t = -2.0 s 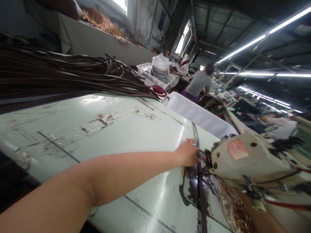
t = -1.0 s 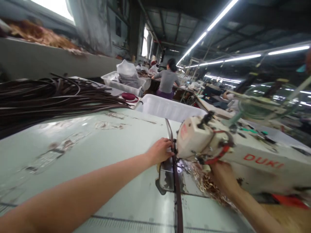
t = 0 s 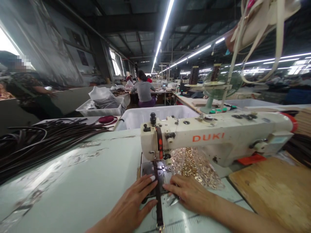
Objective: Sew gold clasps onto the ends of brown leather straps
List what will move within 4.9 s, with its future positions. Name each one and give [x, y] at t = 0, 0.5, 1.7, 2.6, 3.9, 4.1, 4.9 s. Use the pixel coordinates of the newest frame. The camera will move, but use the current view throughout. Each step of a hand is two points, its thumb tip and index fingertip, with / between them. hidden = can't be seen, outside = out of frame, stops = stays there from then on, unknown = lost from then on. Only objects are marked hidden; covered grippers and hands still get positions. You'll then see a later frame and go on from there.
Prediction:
brown leather strap with gold clasp: [157, 189] [156, 177] [155, 171] [155, 167] [106, 201] [92, 222] [65, 232]
metal thread snips: [174, 201] [174, 201] [173, 200] [171, 195] outside outside outside
left hand: [154, 202]/[158, 181] [151, 188]/[155, 180] [153, 183]/[159, 181] [150, 167]/[153, 168] outside outside outside
right hand: [178, 193]/[164, 187] [178, 193]/[164, 188] [180, 195]/[164, 186] [176, 192]/[168, 187] outside outside outside

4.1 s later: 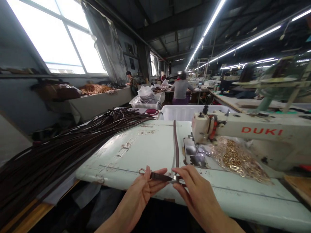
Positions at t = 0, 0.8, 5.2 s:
brown leather strap with gold clasp: [177, 152] [170, 149] hidden
metal thread snips: [176, 179] [159, 177] [218, 186]
left hand: [150, 166]/[167, 170] [147, 170]/[161, 180] [173, 138]/[174, 137]
right hand: [178, 185]/[174, 172] [160, 180]/[162, 179] [204, 188]/[206, 199]

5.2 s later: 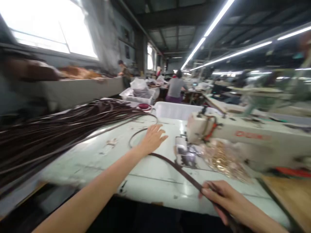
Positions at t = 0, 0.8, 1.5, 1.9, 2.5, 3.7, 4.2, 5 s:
brown leather strap: [158, 156] [157, 128] [154, 134] [151, 134] [148, 135] [149, 135] [151, 135] [156, 133]
gold swivel clasp: hidden hidden hidden hidden [216, 164] [209, 178] [214, 173] [221, 173]
metal thread snips: [214, 189] [245, 166] hidden hidden [232, 173] [224, 172] [217, 171] [229, 174]
left hand: [170, 137]/[171, 135] [204, 173]/[204, 179] [208, 165]/[208, 170] [207, 165]/[208, 170] [204, 167]/[208, 163] [205, 181]/[206, 178] [203, 175]/[209, 168] [205, 169]/[211, 170]
right hand: [201, 190]/[200, 201] [235, 164]/[232, 170] [228, 158]/[226, 157] [231, 158]/[228, 159] [221, 167]/[219, 171] [215, 177]/[210, 182] [209, 176]/[210, 181] [212, 171]/[210, 174]

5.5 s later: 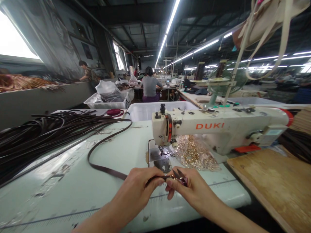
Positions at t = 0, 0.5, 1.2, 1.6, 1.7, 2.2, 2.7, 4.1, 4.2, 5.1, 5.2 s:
brown leather strap: [89, 157] [92, 149] [95, 142] [98, 141] [97, 142] [109, 138] [110, 138] [108, 140] [107, 140] [101, 142] [99, 140]
gold swivel clasp: [176, 179] [166, 164] [162, 162] [163, 162] [163, 162] [163, 161] [163, 163] [163, 161] [163, 161] [163, 159] [159, 157]
metal thread snips: [180, 175] [174, 159] hidden hidden hidden hidden hidden hidden hidden hidden hidden
left hand: [163, 178]/[167, 184] [162, 165]/[162, 168] [157, 159]/[158, 160] [158, 157]/[162, 158] [156, 162]/[160, 161] [160, 155]/[162, 154] stops
right hand: [169, 180]/[169, 188] [167, 167]/[169, 169] [170, 161]/[162, 160] [170, 164]/[160, 162] [171, 165]/[160, 163] [168, 161]/[163, 159] [169, 164]/[163, 160] [172, 160]/[168, 157] [171, 158]/[168, 156] [173, 157]/[165, 151] [172, 158]/[164, 154]

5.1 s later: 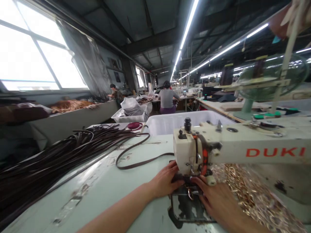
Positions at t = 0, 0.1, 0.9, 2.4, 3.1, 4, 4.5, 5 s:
brown leather strap: [117, 162] [115, 160] [103, 173] [111, 172] [112, 176] [130, 189] [121, 190] [123, 187]
gold swivel clasp: [190, 192] [184, 189] [201, 185] [194, 181] hidden hidden hidden hidden
left hand: [182, 181]/[187, 175] [181, 181]/[187, 175] [181, 183]/[183, 182] [183, 181]/[182, 180] [183, 180]/[181, 180] [183, 187]/[186, 187] [173, 178]/[177, 180] [183, 186]/[186, 187]
right hand: [204, 191]/[191, 179] [204, 193]/[191, 183] [205, 183]/[201, 181] [199, 182]/[198, 184] [197, 181]/[198, 181] unknown

